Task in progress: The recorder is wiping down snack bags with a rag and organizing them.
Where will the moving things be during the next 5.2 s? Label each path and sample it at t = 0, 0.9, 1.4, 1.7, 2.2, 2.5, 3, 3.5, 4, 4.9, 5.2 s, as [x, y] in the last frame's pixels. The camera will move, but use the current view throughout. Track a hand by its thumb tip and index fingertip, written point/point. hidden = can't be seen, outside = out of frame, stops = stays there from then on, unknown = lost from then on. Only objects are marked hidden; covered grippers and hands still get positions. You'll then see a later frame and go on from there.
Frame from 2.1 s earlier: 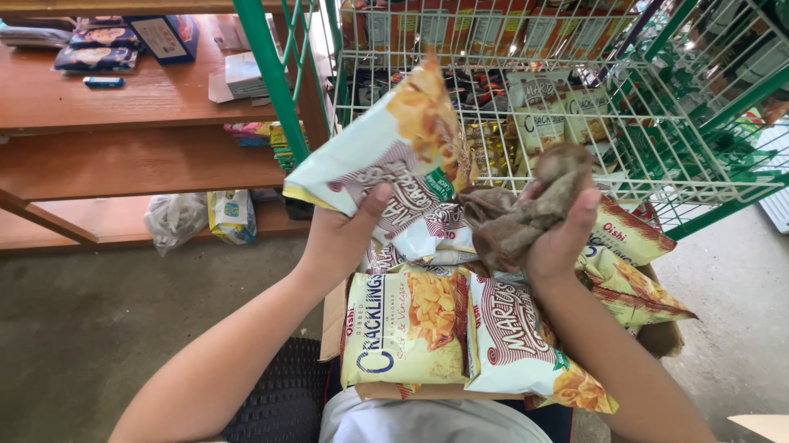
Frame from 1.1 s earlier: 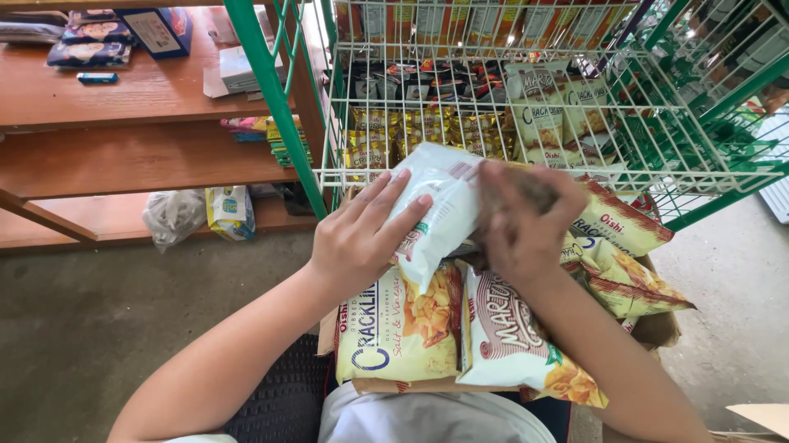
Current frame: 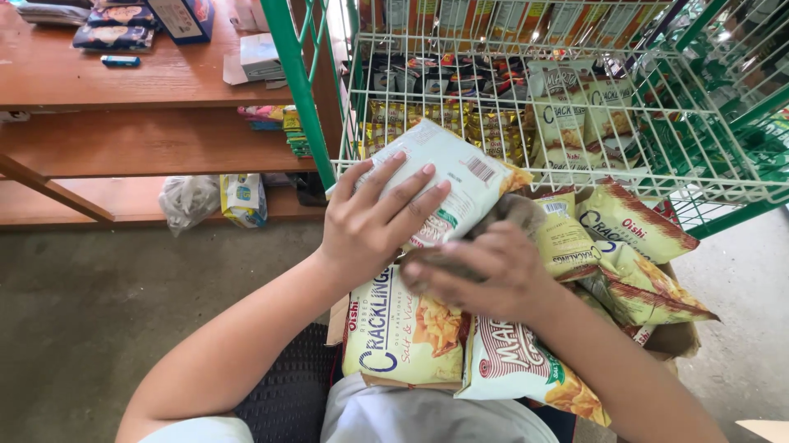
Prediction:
white Marty's Cracklin' snack bag: [444, 185] [470, 218] [484, 213] [481, 196] [476, 197] [477, 195] [471, 204] [484, 193] [499, 182] [489, 192] [492, 188]
brown rag: [475, 246] [515, 265] [535, 245] [541, 226] [502, 229] [511, 208] [491, 206] [486, 230] [483, 218] [482, 229] [484, 225]
left hand: [429, 209]/[447, 185] [462, 254]/[464, 203] [456, 256]/[446, 173] [447, 230]/[427, 169] [446, 252]/[444, 169] [454, 251]/[428, 210] [460, 263]/[447, 191] [448, 267]/[433, 174] [422, 232]/[436, 169] [404, 208]/[437, 170] [406, 214]/[441, 176]
right hand: [433, 284]/[413, 273] [489, 273]/[491, 253] [604, 178]/[567, 189] [628, 170]/[598, 169] [479, 236]/[475, 216] [503, 213]/[500, 168] [474, 242]/[493, 160] [434, 267]/[431, 230] [451, 244]/[459, 194] [422, 273]/[422, 220] [439, 270]/[445, 206]

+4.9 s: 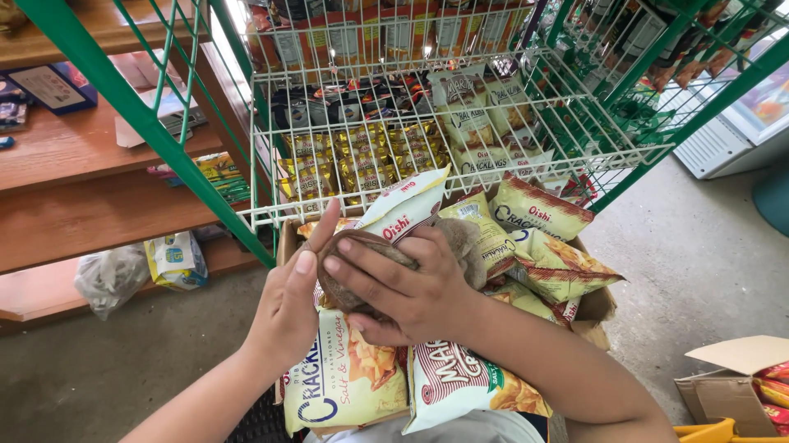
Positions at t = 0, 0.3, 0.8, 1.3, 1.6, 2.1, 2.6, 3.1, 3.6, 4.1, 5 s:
white Marty's Cracklin' snack bag: [392, 221] [394, 217] [388, 223] [380, 210] [381, 209] [395, 218] [386, 214] [371, 248] [395, 258] [389, 255] [378, 233]
brown rag: [394, 258] [394, 254] [394, 257] [399, 248] [400, 247] [400, 256] [405, 250] [422, 218] [448, 251] [445, 240] [433, 238]
left hand: [309, 257]/[340, 210] [312, 263]/[346, 215] [305, 248]/[341, 204] [328, 272]/[327, 190] [306, 247]/[351, 205] [324, 284]/[356, 296] [320, 255]/[356, 251] [317, 256]/[358, 254] [343, 259]/[383, 241] [321, 252]/[365, 244] [308, 229]/[364, 208]
right hand: [347, 314]/[332, 263] [362, 307]/[352, 245] [346, 314]/[326, 274] [348, 293]/[342, 233] [360, 289]/[353, 228] [361, 304]/[347, 243] [357, 302]/[339, 247] [417, 217]/[424, 151] [464, 170]/[443, 200] [450, 184]/[430, 198] [424, 253]/[446, 168]

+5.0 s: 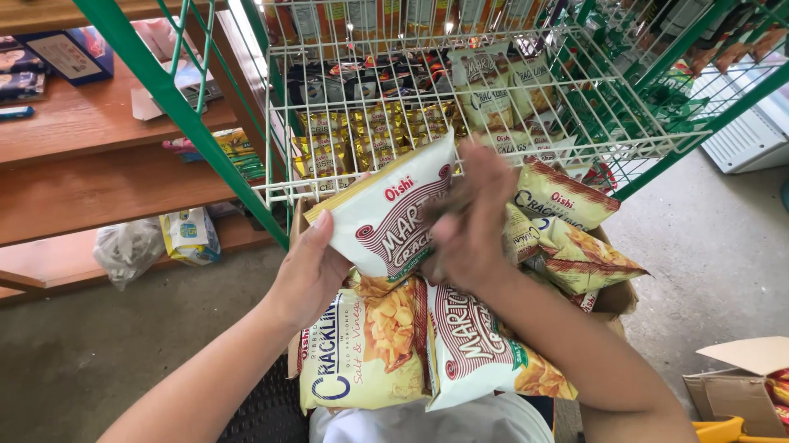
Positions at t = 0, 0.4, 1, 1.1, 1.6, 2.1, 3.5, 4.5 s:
white Marty's Cracklin' snack bag: [392, 215] [385, 220] [373, 219] [366, 218] [402, 198] [397, 197] [402, 226] [395, 226]
brown rag: [450, 221] [442, 195] [438, 207] [453, 214] [439, 223] [431, 227] [453, 235] [446, 230]
left hand: [321, 208]/[378, 189] [329, 209]/[368, 176] [334, 212]/[362, 172] [329, 210]/[359, 166] [338, 245]/[385, 263] [395, 313]/[370, 177] [346, 237]/[386, 221] [389, 266]/[380, 243]
right hand: [440, 237]/[467, 149] [424, 197]/[427, 142] [400, 219]/[394, 167] [383, 244]/[374, 188] [366, 293]/[346, 242] [383, 293]/[343, 257] [447, 178]/[451, 127] [459, 189]/[439, 145]

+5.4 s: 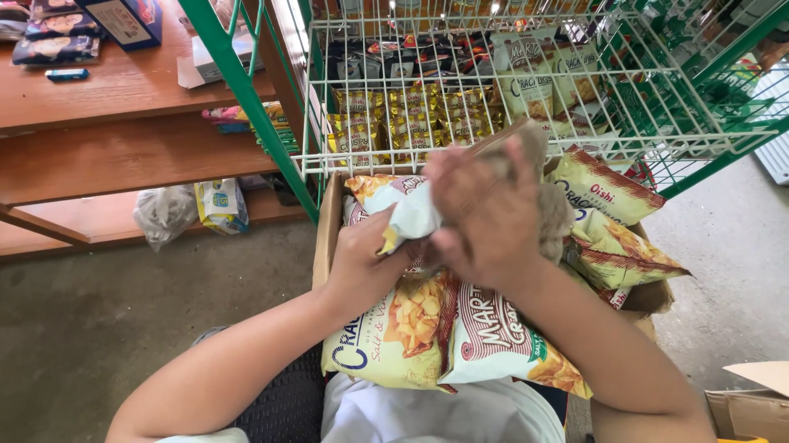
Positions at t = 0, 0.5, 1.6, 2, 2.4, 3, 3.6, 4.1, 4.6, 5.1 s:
white Marty's Cracklin' snack bag: [417, 215] [417, 181] [396, 163] [405, 173] [425, 181] [417, 177] [413, 173] [415, 213] [441, 231] [406, 224]
brown rag: [518, 185] [487, 202] [498, 194] [516, 200] [484, 182] [485, 175] [488, 193] [492, 204] [522, 214] [513, 194]
left hand: [431, 241]/[419, 220] [409, 216]/[409, 192] [375, 175]/[404, 188] [416, 202]/[430, 250] [409, 213]/[403, 175] [363, 194]/[426, 191] [347, 174]/[413, 172] [372, 253]/[392, 175] [442, 346]/[416, 159] [417, 243]/[413, 214]
right hand: [434, 243]/[427, 167] [478, 192]/[532, 121] [397, 258]/[365, 231] [422, 251]/[404, 187] [462, 183]/[473, 166] [461, 197]/[467, 129] [500, 162]/[501, 113] [465, 202]/[481, 159] [507, 191]/[508, 228] [437, 239]/[419, 191]

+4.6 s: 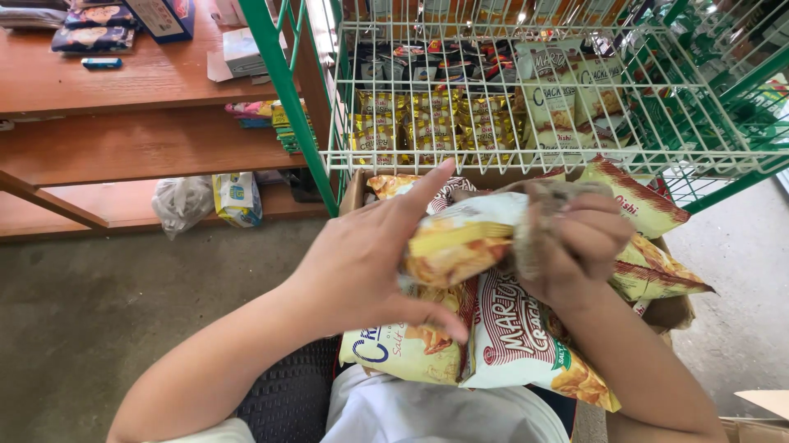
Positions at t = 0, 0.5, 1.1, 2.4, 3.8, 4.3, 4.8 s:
white Marty's Cracklin' snack bag: [462, 234] [425, 226] [428, 213] [476, 222] [461, 237] [471, 239] [473, 235]
brown rag: [542, 221] [535, 201] [532, 196] [519, 191] [518, 222] [553, 187] [545, 198]
left hand: [458, 346]/[442, 162] [434, 244]/[433, 216] [406, 206]/[422, 195] [428, 219]/[433, 189] [465, 252]/[468, 193] [456, 240]/[461, 192] [460, 239]/[460, 189]
right hand: [528, 198]/[529, 234] [456, 241]/[441, 194] [489, 212]/[500, 146] [528, 169]/[517, 167] [499, 182]/[508, 157] [621, 135]/[597, 111] [554, 156]/[568, 142]

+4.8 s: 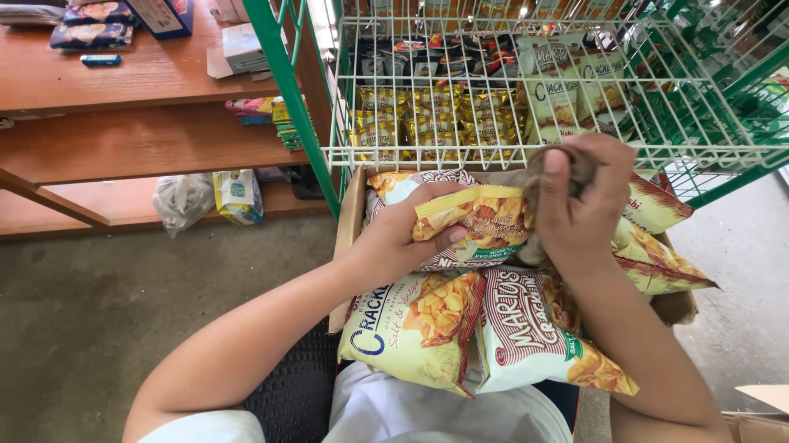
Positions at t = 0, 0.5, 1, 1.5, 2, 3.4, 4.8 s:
white Marty's Cracklin' snack bag: [475, 228] [441, 250] [471, 220] [418, 164] [405, 167] [406, 155] [468, 162]
brown rag: [549, 191] [535, 205] [558, 201] [546, 210] [498, 177] [529, 180] [468, 222]
left hand: [462, 232]/[462, 181] [457, 260]/[472, 207] [455, 225]/[450, 205] [373, 158]/[392, 155] [352, 155]/[375, 153] [342, 153]/[368, 144] [439, 248]/[455, 157]
right hand: [559, 147]/[573, 133] [439, 243]/[438, 217] [569, 165]/[599, 169] [565, 222]/[511, 219] [471, 191]/[474, 154] [514, 167]/[558, 105] [449, 254]/[434, 213]

